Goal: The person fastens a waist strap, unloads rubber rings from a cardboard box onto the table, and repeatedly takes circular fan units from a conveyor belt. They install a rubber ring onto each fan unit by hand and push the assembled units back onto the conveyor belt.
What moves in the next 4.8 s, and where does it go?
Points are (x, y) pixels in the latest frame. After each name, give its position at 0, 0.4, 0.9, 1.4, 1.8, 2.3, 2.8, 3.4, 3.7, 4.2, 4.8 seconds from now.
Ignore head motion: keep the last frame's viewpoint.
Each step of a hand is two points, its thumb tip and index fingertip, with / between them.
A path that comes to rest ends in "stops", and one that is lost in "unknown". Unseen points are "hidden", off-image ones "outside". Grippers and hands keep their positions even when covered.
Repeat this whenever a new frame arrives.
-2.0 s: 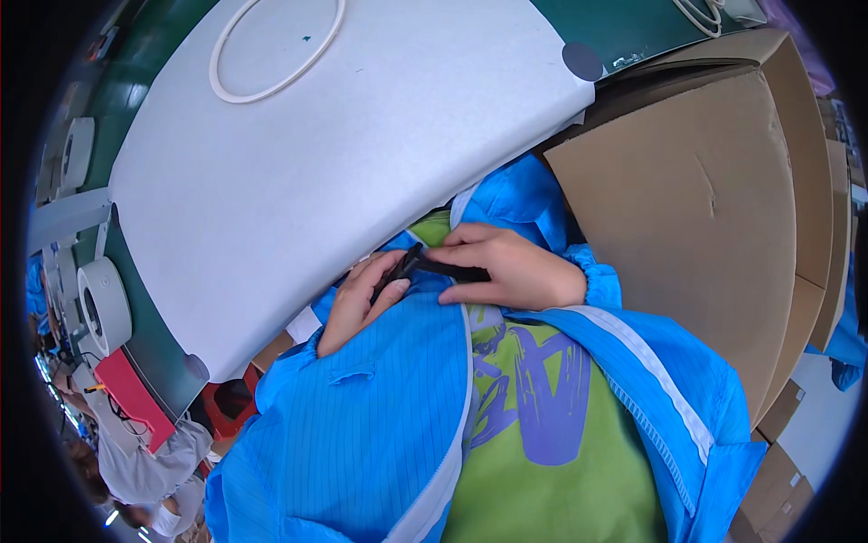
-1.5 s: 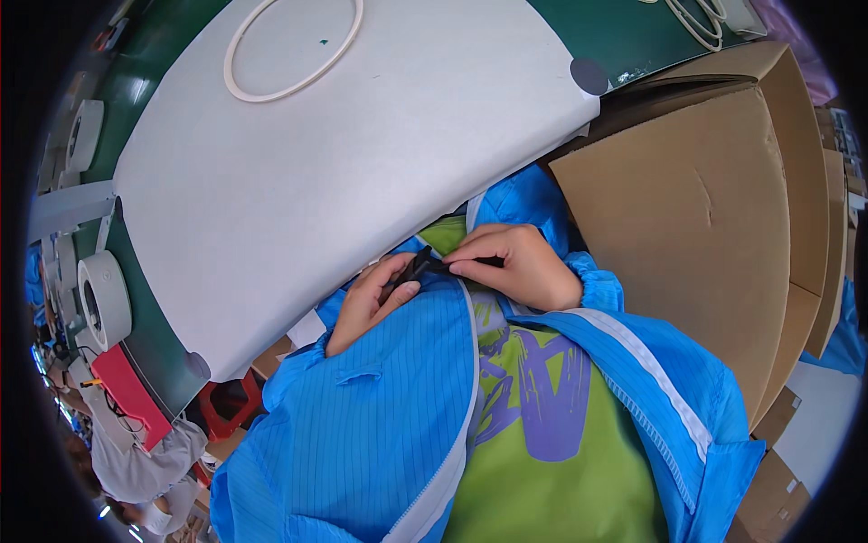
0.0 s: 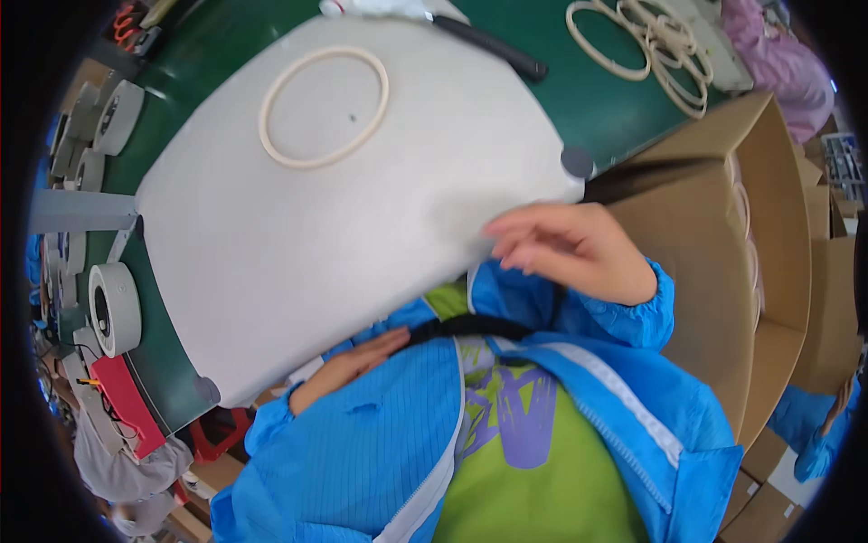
cream circular fan unit: (119, 115) (119, 115) (119, 115) (144, 94) (214, 165) (264, 189) (281, 167) (283, 169) (289, 179) (190, 17) (190, 17)
cream rubber ring: (324, 107) (324, 107) (324, 107) (324, 107) (324, 107) (324, 107) (324, 107) (324, 107) (324, 107) (324, 107) (362, 28)
cream rubber ring: (608, 39) (608, 39) (617, 44) outside (459, 58) (452, 77) (275, 166) (276, 169) (281, 179) (179, 9) (179, 9)
left hand: (392, 372)/(405, 341) (355, 375)/(368, 352) (158, 109)/(133, 82) (162, 109)/(140, 86) (227, 255)/(197, 202) (275, 276)/(265, 248) (177, 179)/(214, 142) (223, 179)/(210, 149) (233, 194)/(220, 167) (238, 245)/(160, 206) (212, 78)/(195, 36)
right hand: (513, 268)/(492, 248) (529, 65)/(530, 40) (586, 45)/(596, 45) outside (493, 10)/(489, 24) (476, 23)/(479, 34) (270, 86)/(266, 82) (260, 127)/(230, 107) (246, 144)/(231, 122) outside (396, 65)/(399, 51)

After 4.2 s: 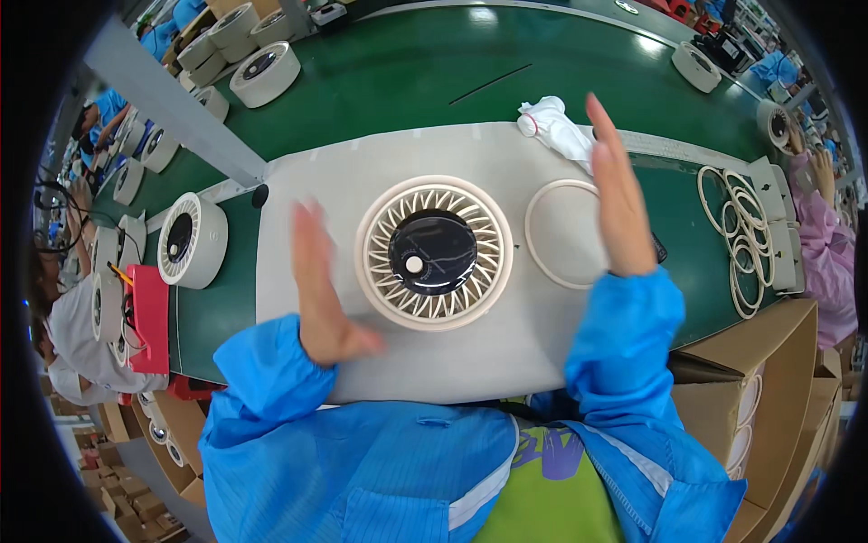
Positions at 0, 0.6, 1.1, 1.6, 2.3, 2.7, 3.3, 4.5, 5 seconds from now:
cream circular fan unit: (264, 73) (264, 73) (278, 59) (423, 250) (433, 247) (432, 252) (392, 55) stops
cream circular fan unit: (208, 106) (208, 106) (208, 106) (208, 106) (208, 106) (208, 106) (208, 106) (249, 89) (403, 230)
cream rubber ring: (572, 233) (569, 188) (514, 270) (576, 163) (439, 239) (435, 247) (391, 42) stops
cream rubber ring: hidden hidden hidden hidden hidden hidden hidden (654, 150) (582, 192)
left hand: (391, 311)/(338, 236) (380, 96)/(387, 46) (304, 85)/(288, 53) (414, 296)/(391, 224) (365, 180)/(395, 170) (404, 210)/(411, 169) (342, 219)/(283, 141) (273, 104)/(253, 76) (386, 300)/(400, 253)
right hand: (605, 148)/(593, 107) (572, 225)/(580, 215) (550, 234)/(550, 218) (617, 182)/(614, 160) (503, 203)/(493, 184) (445, 200)/(444, 160) (573, 128)/(587, 87) (703, 164)/(689, 159) (626, 174)/(620, 175)

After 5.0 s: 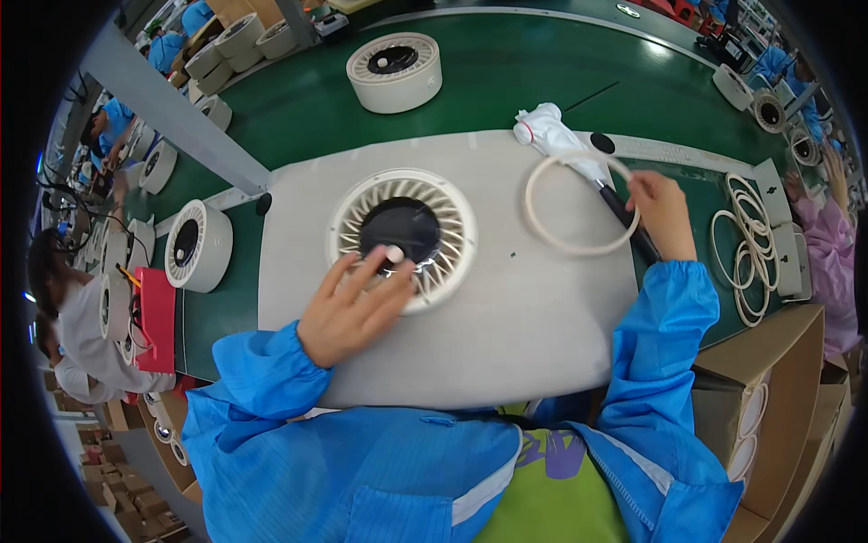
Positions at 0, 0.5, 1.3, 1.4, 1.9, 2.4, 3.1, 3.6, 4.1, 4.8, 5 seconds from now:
cream circular fan unit: (401, 240) (442, 251) (448, 258) (451, 252) (420, 172) (368, 77) (388, 71) stops
cream circular fan unit: (212, 114) (212, 114) (212, 114) (212, 114) (212, 114) (212, 114) (231, 102) (263, 81) (424, 258) (442, 254) (443, 255)
cream rubber ring: (582, 202) (441, 252) (448, 258) (451, 252) (421, 168) (365, 68) (387, 59) stops
cream rubber ring: hidden hidden hidden hidden hidden hidden (683, 197) (658, 212) (542, 202) (438, 255) (438, 254)
left hand: (385, 307)/(397, 263) (367, 211)/(395, 197) (437, 223)/(442, 174) (412, 206)/(408, 155) (409, 255)/(430, 211) (376, 112)/(378, 66) (273, 108)/(245, 85) (287, 89)/(260, 69) (413, 330)/(423, 274) (383, 217)/(391, 184) (395, 226)/(400, 198)
right hand: (626, 184)/(621, 184) (504, 199)/(494, 186) (461, 212)/(465, 156) (473, 184)/(483, 123) (685, 293)/(675, 254) (623, 360)/(613, 340) (693, 227)/(692, 215) (690, 228)/(695, 225) (604, 199)/(595, 170) (496, 224)/(498, 194) (452, 212)/(452, 170)

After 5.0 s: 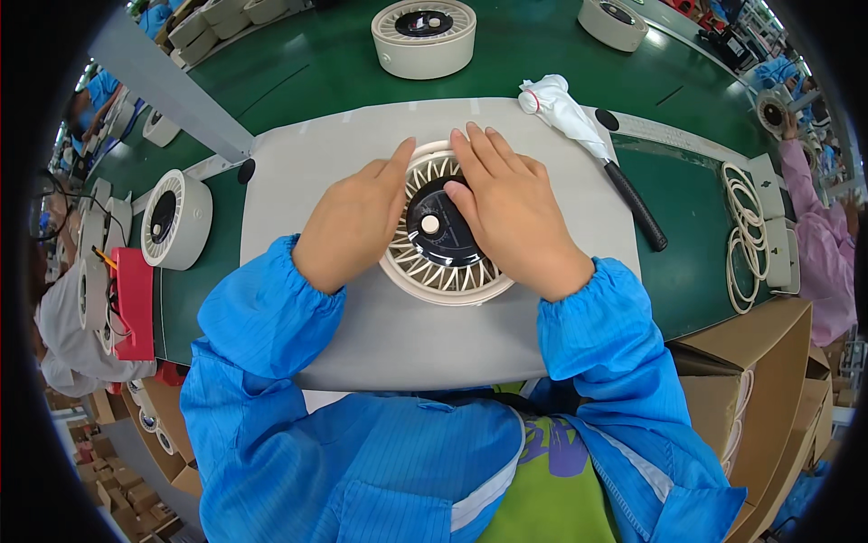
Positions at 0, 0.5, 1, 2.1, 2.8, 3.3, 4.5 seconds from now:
cream circular fan unit: (448, 224) (446, 237) (419, 66) (419, 66) (419, 66) (419, 66) hidden
cream rubber ring: (448, 221) (449, 228) (475, 224) (475, 224) hidden hidden hidden
left hand: (398, 192)/(403, 163) (416, 188)/(417, 152) (412, 192)/(364, 112) (375, 362)/(383, 364) (357, 399)/(364, 389) (461, 385)/(476, 356) (554, 436)/(559, 427)
right hand: (462, 177)/(463, 134) (452, 190)/(447, 145) (547, 117)/(538, 81) (541, 459)/(539, 457) (506, 456)/(504, 448) (521, 448)/(523, 435) (548, 482)/(545, 464)

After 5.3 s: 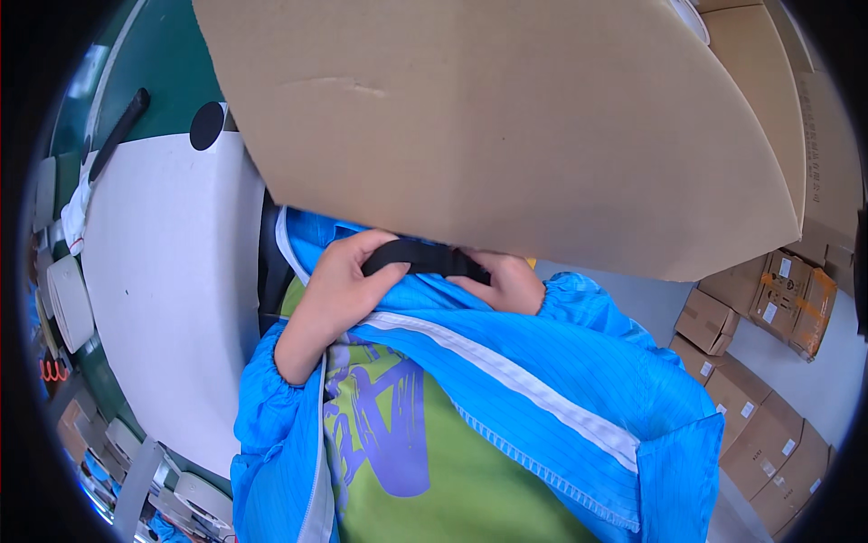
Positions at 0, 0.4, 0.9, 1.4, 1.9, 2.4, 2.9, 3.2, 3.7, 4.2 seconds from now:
left hand: (409, 267)/(411, 252) (431, 260)/(425, 273) (403, 240)/(414, 254) (390, 272)/(380, 281) (320, 324)/(324, 307) (288, 360)/(289, 339) (302, 358)/(300, 320) (307, 360)/(296, 321) (331, 358)/(314, 339) (341, 349)/(322, 331)
right hand: (450, 286)/(452, 248) (443, 280)/(431, 252) (450, 275)/(430, 243) (450, 280)/(441, 247) (488, 300)/(476, 262) (479, 288)/(481, 253) (448, 338)/(439, 292) (410, 294)/(375, 259) (335, 337)/(329, 328) (351, 345)/(342, 341)

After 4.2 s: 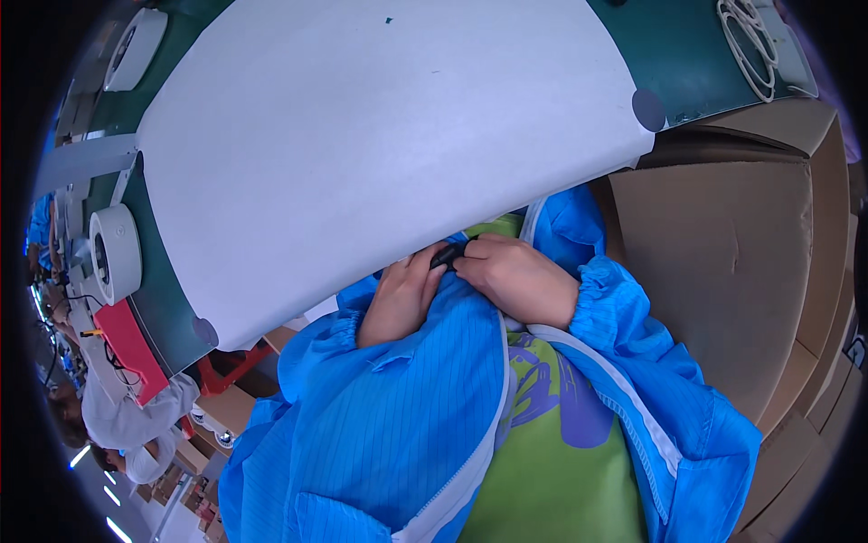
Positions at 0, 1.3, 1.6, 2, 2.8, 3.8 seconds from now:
left hand: (443, 270)/(441, 242) (501, 293)/(496, 245) (501, 305)/(501, 256) (503, 289)/(503, 257) (450, 305)/(446, 284) unknown
right hand: (469, 279)/(461, 268) (537, 288)/(521, 262) (544, 298)/(525, 268) (549, 292)/(533, 266) (519, 272)/(515, 261) (726, 7)/(722, 7)

